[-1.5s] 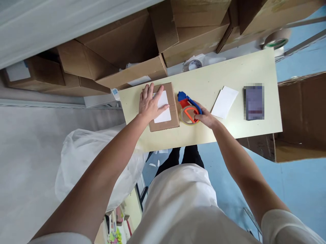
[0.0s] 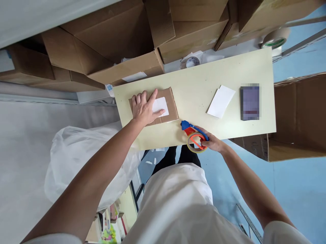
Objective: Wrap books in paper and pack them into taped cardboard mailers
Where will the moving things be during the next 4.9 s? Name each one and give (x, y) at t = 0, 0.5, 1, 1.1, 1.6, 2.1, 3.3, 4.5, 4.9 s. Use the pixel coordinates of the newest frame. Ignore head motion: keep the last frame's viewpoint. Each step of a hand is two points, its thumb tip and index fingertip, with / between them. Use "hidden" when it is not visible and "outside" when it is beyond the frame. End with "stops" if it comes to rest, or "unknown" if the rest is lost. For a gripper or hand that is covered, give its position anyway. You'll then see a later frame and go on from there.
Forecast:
small brown cardboard mailer: (155, 111) (157, 117) (157, 117) (157, 117) (157, 117) (157, 117) (170, 119) stops
orange and blue tape dispenser: (195, 137) (198, 140) (230, 103) hidden hidden hidden hidden hidden hidden
right hand: (202, 143)/(193, 126) (205, 145)/(197, 130) (238, 149)/(252, 100) unknown

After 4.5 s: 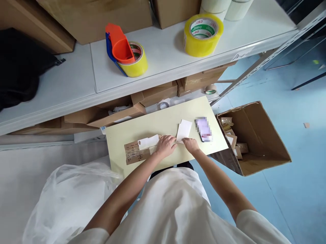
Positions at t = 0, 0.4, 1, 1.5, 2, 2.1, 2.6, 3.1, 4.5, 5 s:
white adhesive label: hidden (185, 130) (177, 126) (164, 121) (164, 123) (164, 124) (163, 122) (153, 162) (95, 210) (101, 211)
left hand: (176, 145)/(178, 141) (178, 141)/(177, 136) (176, 128)/(175, 128) (177, 129)/(182, 129) (177, 126)/(177, 130) (176, 124)/(176, 127) (161, 117)/(163, 117) (141, 166)/(143, 157) (102, 217)/(111, 212) (108, 220)/(115, 218)
right hand: (186, 142)/(183, 143) (184, 135)/(186, 137) (185, 132)/(186, 126) (179, 131)/(178, 131) (181, 134)/(179, 135) (182, 135)/(180, 134) (185, 130)/(189, 123) (160, 157)/(162, 145) (105, 222)/(100, 217) (111, 223)/(110, 213)

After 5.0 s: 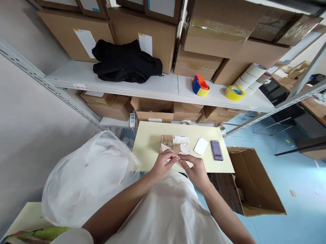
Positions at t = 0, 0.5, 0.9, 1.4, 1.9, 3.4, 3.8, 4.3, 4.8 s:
white adhesive label: (172, 153) (175, 151) (180, 142) (188, 132) (194, 131) (181, 155) (176, 143) stops
label backing paper: hidden hidden (169, 134) (168, 126) (160, 107) hidden hidden hidden hidden
left hand: (179, 157)/(178, 162) (180, 156)/(179, 161) (171, 144)/(170, 147) (160, 120)/(158, 121) (156, 105)/(157, 105) (170, 153)/(166, 146) (166, 142)/(163, 134) (164, 142)/(162, 135) (172, 149)/(172, 140)
right hand: (180, 161)/(176, 157) (183, 158)/(179, 156) (190, 143)/(188, 147) (200, 136)/(200, 139) (205, 136)/(204, 139) (193, 152)/(192, 155) (185, 142)/(184, 144) (185, 143)/(187, 141) (173, 148)/(176, 139)

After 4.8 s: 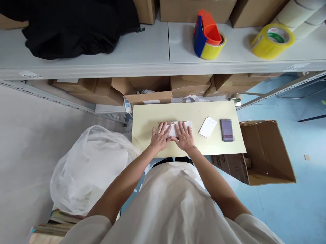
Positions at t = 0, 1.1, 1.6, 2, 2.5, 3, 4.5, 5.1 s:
small brown cardboard mailer: (174, 130) (185, 135) (286, 160) (306, 169) hidden hidden hidden hidden
white adhesive label: (174, 131) (184, 135) (286, 160) (312, 166) hidden hidden hidden hidden
left hand: (171, 137)/(171, 126) (172, 138)/(168, 129) (271, 150)/(262, 136) (289, 159)/(285, 145) (206, 154)/(205, 148) (137, 180)/(138, 174) outside outside
right hand: (172, 136)/(176, 125) (204, 142)/(205, 133) (293, 176)/(302, 177) (305, 180)/(317, 182) (232, 151)/(227, 146) (153, 163)/(151, 155) outside/(70, 242) outside

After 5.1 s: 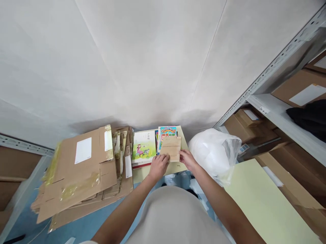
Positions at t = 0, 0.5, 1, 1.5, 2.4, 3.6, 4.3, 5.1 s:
tan book with colorful semicircle logo: (171, 148) (197, 144) (292, 192) outside outside outside outside outside
left hand: (168, 164)/(171, 157) (180, 157)/(180, 154) (248, 188)/(239, 181) (294, 220)/(282, 217) (307, 222)/(297, 224) outside/(319, 239) outside/(310, 220) outside
right hand: (178, 152)/(178, 152) (198, 151)/(198, 149) (305, 195)/(295, 189) outside outside outside outside outside

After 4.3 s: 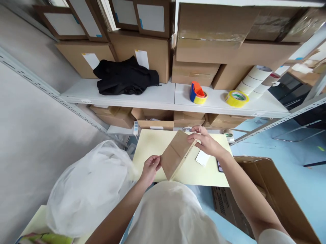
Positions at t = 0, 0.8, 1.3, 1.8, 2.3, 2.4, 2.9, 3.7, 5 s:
orange and blue tape dispenser: (198, 94) (198, 94) (198, 94) (198, 94) (198, 94) (198, 94) (198, 94) (198, 94) (205, 131)
tan book with colorful semicircle logo: (178, 155) (173, 148) (165, 153) (160, 152) (151, 140) stops
left hand: (160, 158)/(160, 159) (159, 153)/(162, 149) (153, 155)/(156, 152) (148, 161)/(149, 151) (141, 149)/(144, 142) (141, 147)/(144, 142) (141, 147)/(143, 141) (149, 145)/(148, 143) (203, 141)/(198, 129)
right hand: (192, 142)/(187, 141) (194, 139)/(198, 126) (176, 159)/(173, 152) (170, 157)/(169, 151) (155, 144)/(155, 143) (154, 143)/(155, 143) (156, 145)/(156, 145) (177, 149)/(176, 153) (212, 142)/(214, 134)

